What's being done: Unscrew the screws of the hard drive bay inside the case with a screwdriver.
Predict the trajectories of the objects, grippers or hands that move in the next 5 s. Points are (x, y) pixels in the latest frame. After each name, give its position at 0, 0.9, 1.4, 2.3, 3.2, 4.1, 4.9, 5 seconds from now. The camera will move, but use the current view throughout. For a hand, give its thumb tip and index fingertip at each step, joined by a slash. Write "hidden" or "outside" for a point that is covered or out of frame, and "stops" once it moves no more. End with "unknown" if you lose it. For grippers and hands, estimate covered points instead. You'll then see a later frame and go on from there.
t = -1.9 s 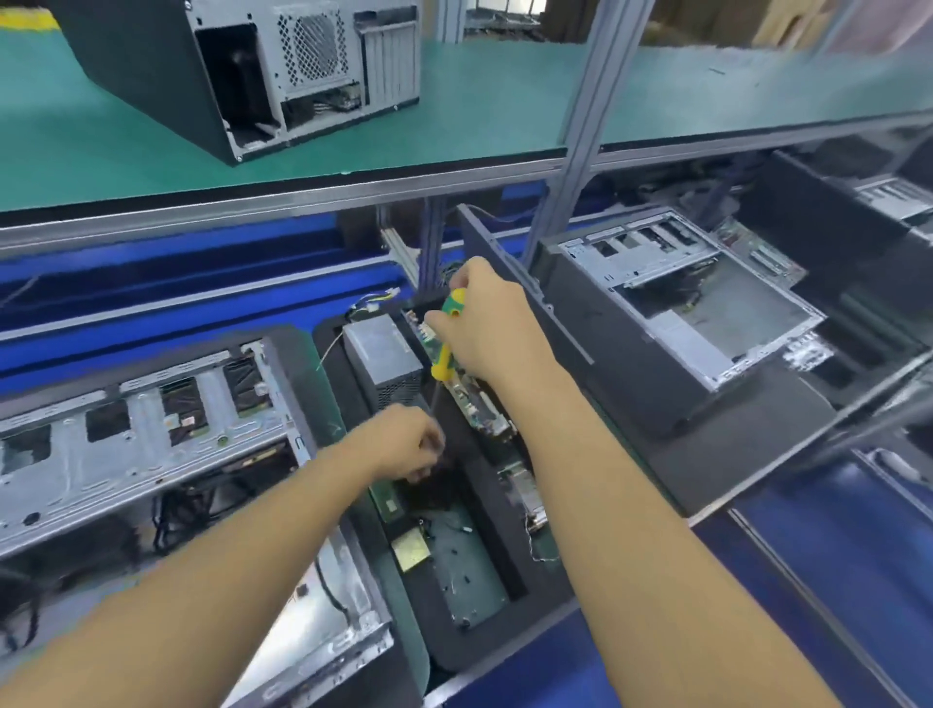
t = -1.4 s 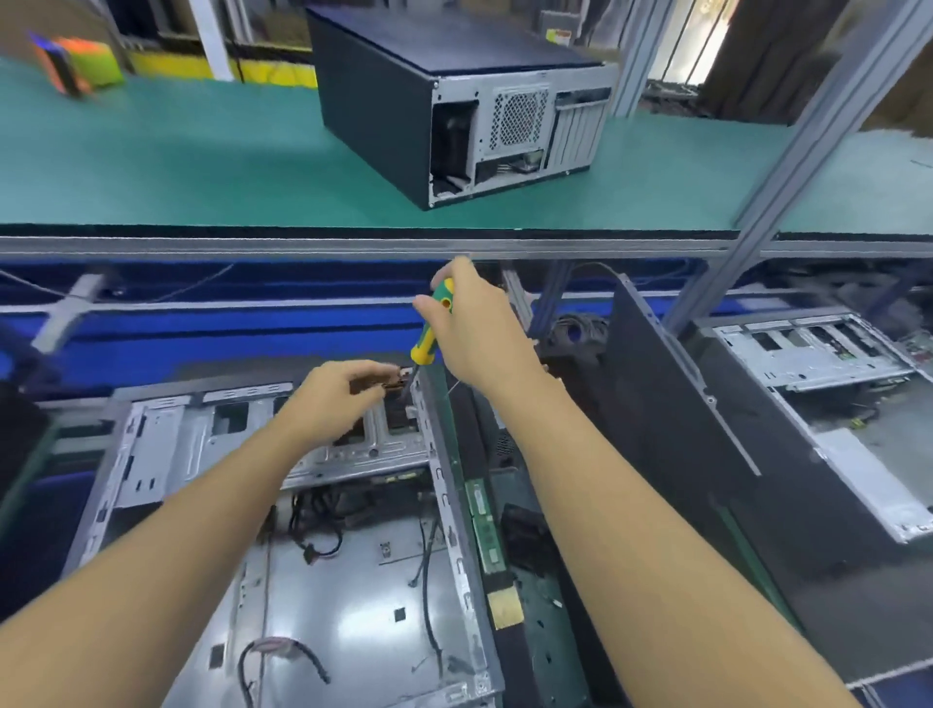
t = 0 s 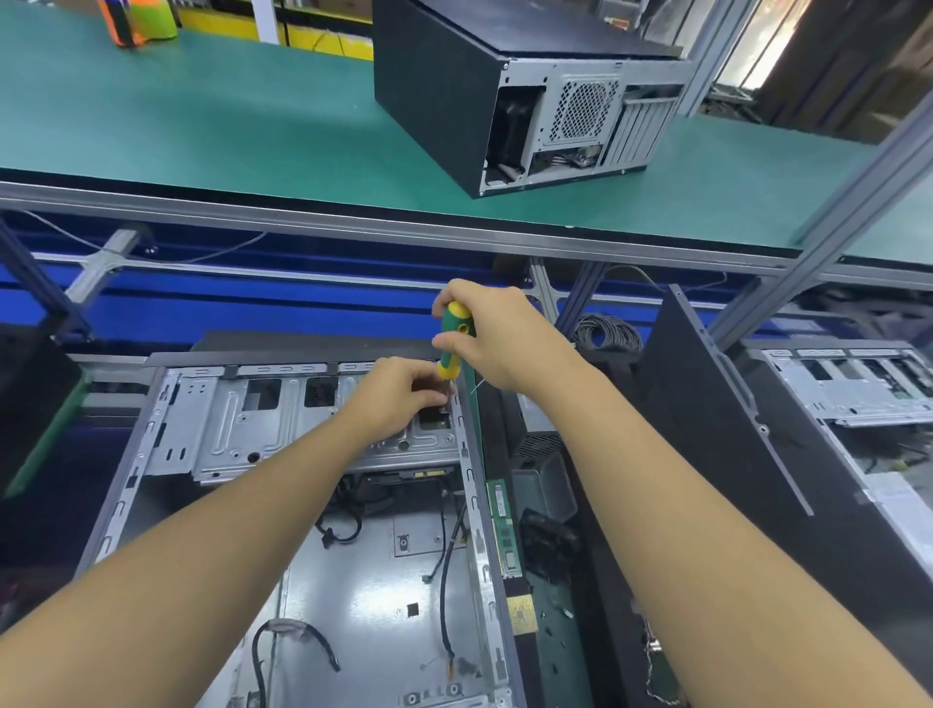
left hand: (445, 396)/(454, 392) (472, 372)/(467, 349) (469, 369)/(451, 365) (468, 364)/(467, 337) (473, 367)/(456, 345) (444, 368)/(457, 351) (466, 369)/(457, 348) (466, 372)/(464, 354)
right hand: (433, 336)/(440, 315) (442, 304)/(473, 298) (430, 321)/(471, 302) (460, 328)/(452, 313) (426, 296)/(461, 301) (438, 329)/(425, 322) (429, 297)/(469, 296) (444, 298)/(467, 300)

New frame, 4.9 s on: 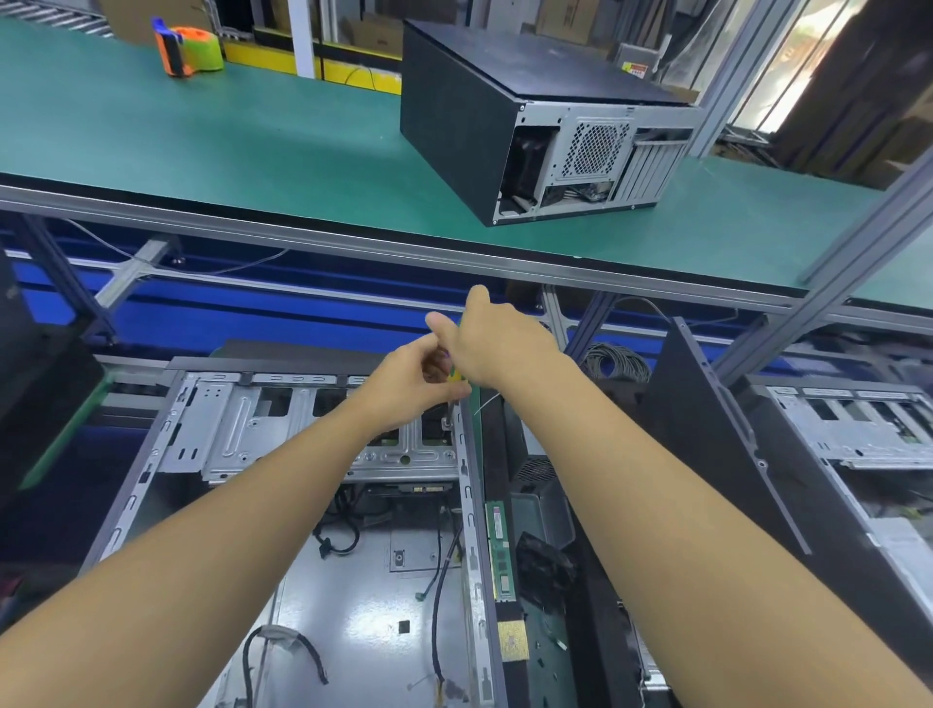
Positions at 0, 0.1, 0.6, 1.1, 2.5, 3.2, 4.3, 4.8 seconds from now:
green and yellow screwdriver: (455, 375) (456, 377) (455, 376) (456, 378) (461, 379) (466, 369) (653, 493) (522, 389)
left hand: (470, 388)/(463, 367) (469, 391)/(469, 374) (467, 387)/(471, 373) (475, 393)/(468, 373) (443, 421)/(443, 421) (447, 417)/(432, 419) (590, 628)/(573, 619) (482, 462)/(498, 484)
right hand: (437, 318)/(476, 319) (452, 319)/(474, 322) (446, 322)/(473, 320) (440, 316)/(472, 315) (467, 359)/(454, 339) (472, 345)/(460, 325) (661, 458)/(668, 439) (525, 324)/(557, 342)

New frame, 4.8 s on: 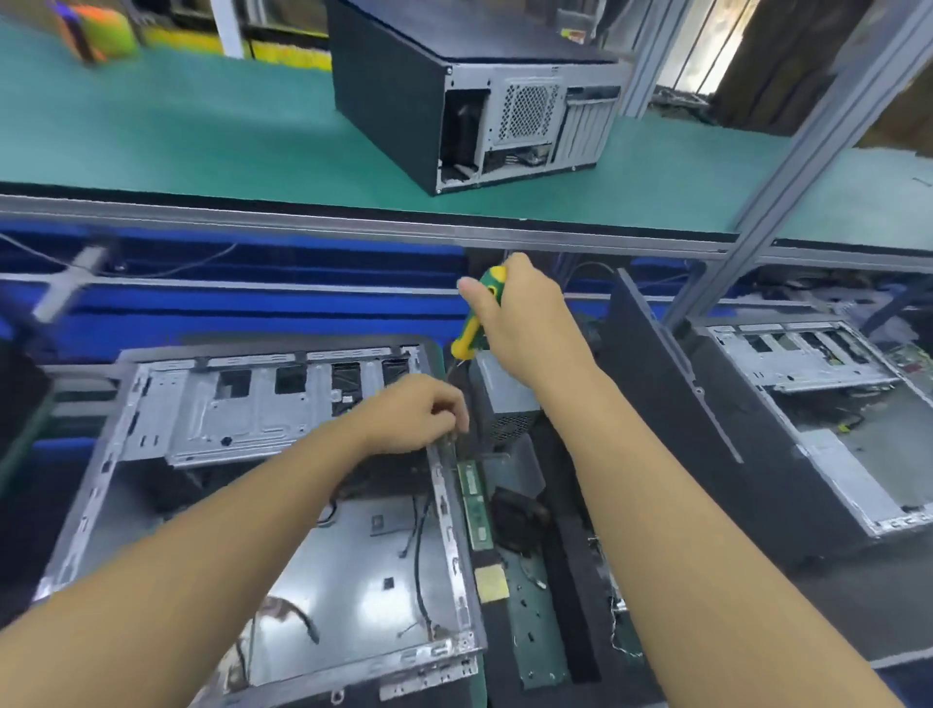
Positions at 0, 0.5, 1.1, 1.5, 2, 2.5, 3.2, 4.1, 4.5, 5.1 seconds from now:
green and yellow screwdriver: (468, 337) (338, 359) (338, 364) (324, 370) (329, 371) (320, 364) (322, 370) (317, 362) (322, 377) (330, 377)
left hand: (443, 417)/(459, 434) (325, 411)/(344, 402) (332, 415)/(345, 412) (318, 396)/(334, 357) (339, 388)/(345, 367) (341, 383)/(331, 371) (358, 390)/(331, 368) (349, 386)/(332, 368) (337, 451)/(317, 492) (373, 434)/(371, 435)
right hand: (464, 274)/(496, 290) (330, 303)/(353, 312) (318, 313)/(345, 316) (304, 341)/(313, 330) (295, 319)/(343, 313) (309, 360)/(300, 339) (286, 319)/(331, 311) (280, 346)/(309, 325) (309, 345)/(311, 328) (289, 330)/(329, 296)

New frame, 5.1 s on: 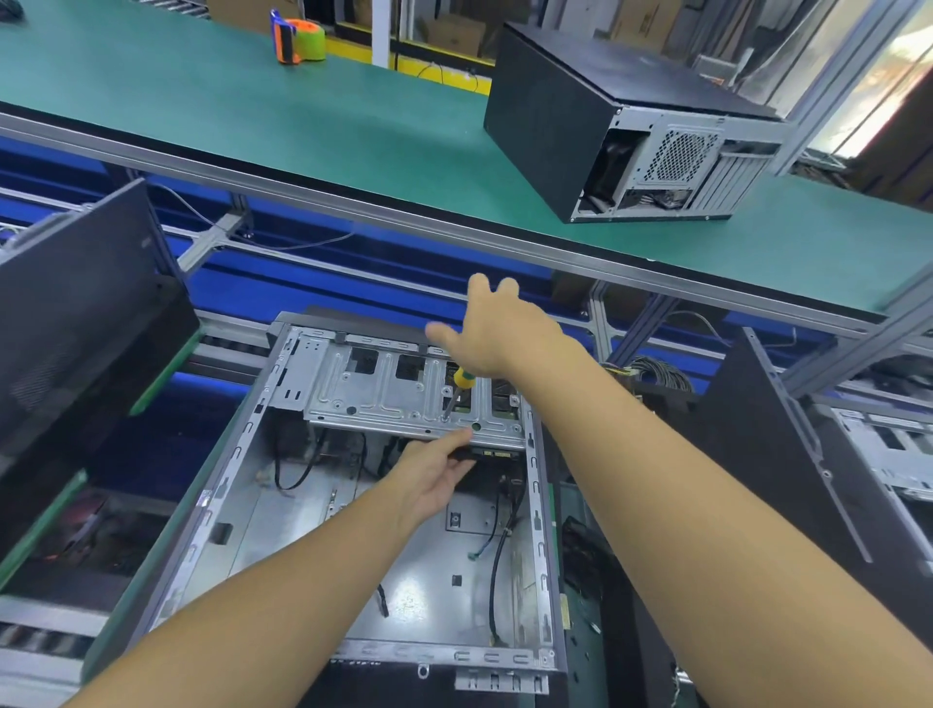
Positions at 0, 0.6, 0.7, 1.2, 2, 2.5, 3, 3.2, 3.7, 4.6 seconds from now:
green and yellow screwdriver: (464, 375) (460, 374) (457, 376) (455, 377) (455, 374) (476, 346) (510, 350) (512, 348) (627, 401) (707, 445)
left hand: (476, 436)/(470, 437) (477, 436)/(468, 436) (476, 436)/(468, 435) (476, 436)/(467, 435) (475, 436)/(469, 437) (476, 435)/(463, 435) (462, 443)/(422, 456) (488, 418)/(471, 373) (595, 495)/(577, 507) (580, 452)/(604, 464)
right hand: (442, 326)/(476, 302) (460, 329)/(461, 315) (456, 351)/(445, 329) (433, 340)/(452, 324) (427, 328)/(455, 316) (480, 294)/(481, 291) (520, 291)/(521, 293) (521, 286)/(526, 287) (652, 346)/(654, 347) (708, 397)/(718, 391)

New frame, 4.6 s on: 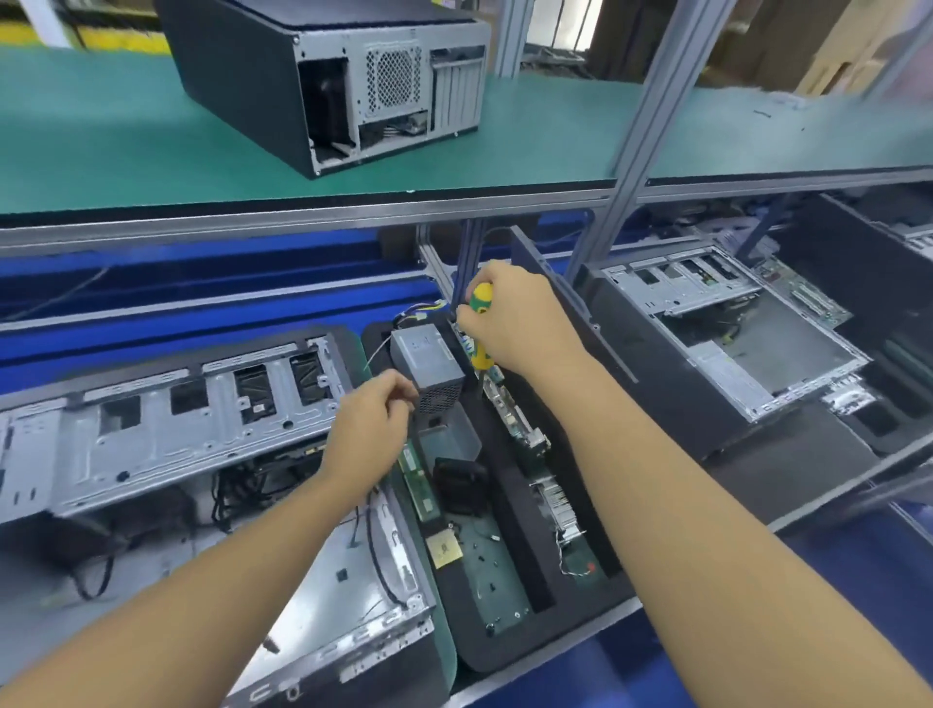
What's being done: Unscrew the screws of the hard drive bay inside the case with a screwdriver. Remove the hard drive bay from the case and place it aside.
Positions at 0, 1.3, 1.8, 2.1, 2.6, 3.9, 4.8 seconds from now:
green and yellow screwdriver: (481, 347) (301, 389) (327, 374) (325, 396) (520, 340) (504, 491) (511, 498)
hard drive with green circuit board: hidden (315, 477) (240, 571) (247, 496) (476, 402) (496, 531) (475, 530)
left hand: (393, 401)/(415, 402) (298, 494)/(293, 465) (170, 615)/(224, 525) (195, 522)/(239, 457) (405, 425)/(340, 422) (427, 439)/(418, 442) (416, 451)/(418, 474)
right hand: (463, 304)/(473, 295) (316, 407)/(312, 389) (326, 408)/(310, 381) (276, 405)/(294, 428) (488, 358)/(530, 366) (499, 498)/(520, 492) (505, 500)/(520, 486)

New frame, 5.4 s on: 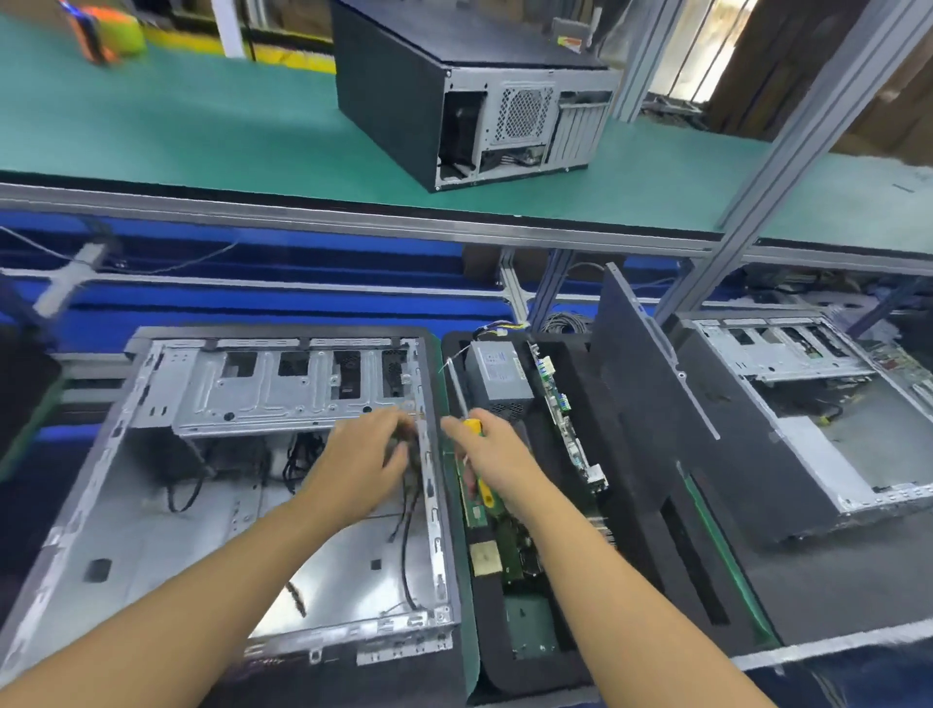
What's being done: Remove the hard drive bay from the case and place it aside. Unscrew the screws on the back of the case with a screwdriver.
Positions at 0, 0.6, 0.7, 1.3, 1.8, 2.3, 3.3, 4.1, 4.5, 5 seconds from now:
green and yellow screwdriver: (472, 432) (444, 424) (442, 419) (285, 464) (129, 592) outside outside outside (499, 662) (709, 618)
open metal computer case: (259, 496) (282, 509) (279, 500) (269, 501) stops
left hand: (403, 442)/(416, 434) (70, 518)/(70, 526) (70, 504)/(69, 512) outside outside outside outside outside (345, 671)/(367, 665) (554, 585)/(585, 589)
right hand: (441, 424)/(461, 442) (414, 437)/(438, 427) (414, 433)/(439, 430) (272, 475)/(284, 460) (131, 599)/(140, 599) outside outside outside (490, 680)/(481, 660) (710, 630)/(687, 599)

